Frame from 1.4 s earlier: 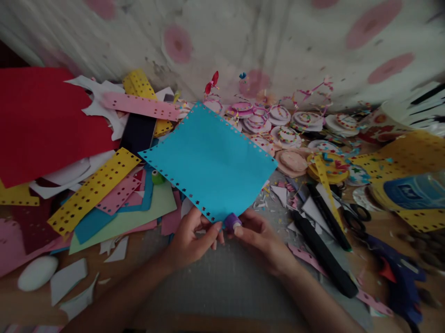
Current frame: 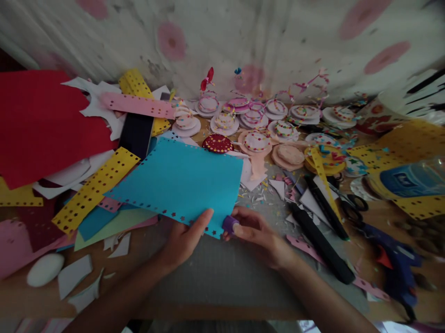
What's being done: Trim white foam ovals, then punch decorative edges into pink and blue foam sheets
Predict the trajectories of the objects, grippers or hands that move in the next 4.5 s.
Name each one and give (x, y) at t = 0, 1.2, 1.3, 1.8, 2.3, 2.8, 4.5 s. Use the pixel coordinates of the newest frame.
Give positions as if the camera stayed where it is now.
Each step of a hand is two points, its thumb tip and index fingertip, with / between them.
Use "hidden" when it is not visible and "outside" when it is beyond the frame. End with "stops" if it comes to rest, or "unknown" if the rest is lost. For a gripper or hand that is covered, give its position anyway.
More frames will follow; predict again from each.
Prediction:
blue foam sheet: (184, 185) (191, 188) (191, 187) (191, 195) (191, 196) (193, 198) (195, 195)
small purple craft punch: (229, 225) (237, 226) (237, 228) (238, 237) (245, 223) (246, 227) (249, 228)
left hand: (210, 211)/(208, 219) (217, 221)/(217, 202) (216, 220)/(215, 203) (219, 226)/(220, 208) (223, 231)/(225, 210) (226, 236)/(228, 227) (227, 235)/(229, 212)
right hand: (236, 229)/(227, 220) (240, 225)/(229, 220) (241, 226)/(232, 224) (234, 233)/(231, 232) (243, 215)/(240, 218) (243, 220)/(239, 224) (250, 215)/(245, 231)

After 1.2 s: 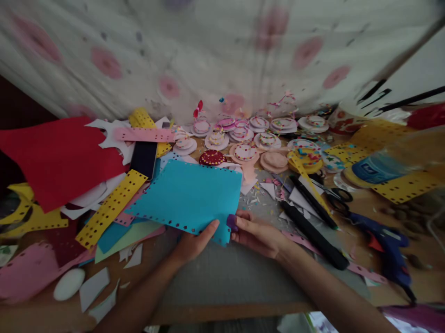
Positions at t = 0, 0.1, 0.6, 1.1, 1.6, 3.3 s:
small purple craft punch: (232, 222) (232, 224) (234, 231) (239, 220) (241, 224) (245, 224)
left hand: (217, 223)/(216, 208) (216, 222)/(215, 208) (219, 226)/(220, 212) (223, 230)/(224, 213) (225, 233)/(227, 227) (226, 233)/(227, 215)
right hand: (234, 220)/(226, 219) (234, 220)/(229, 222) (229, 226)/(229, 229) (236, 212)/(236, 217) (237, 217)/(236, 223) (243, 212)/(242, 229)

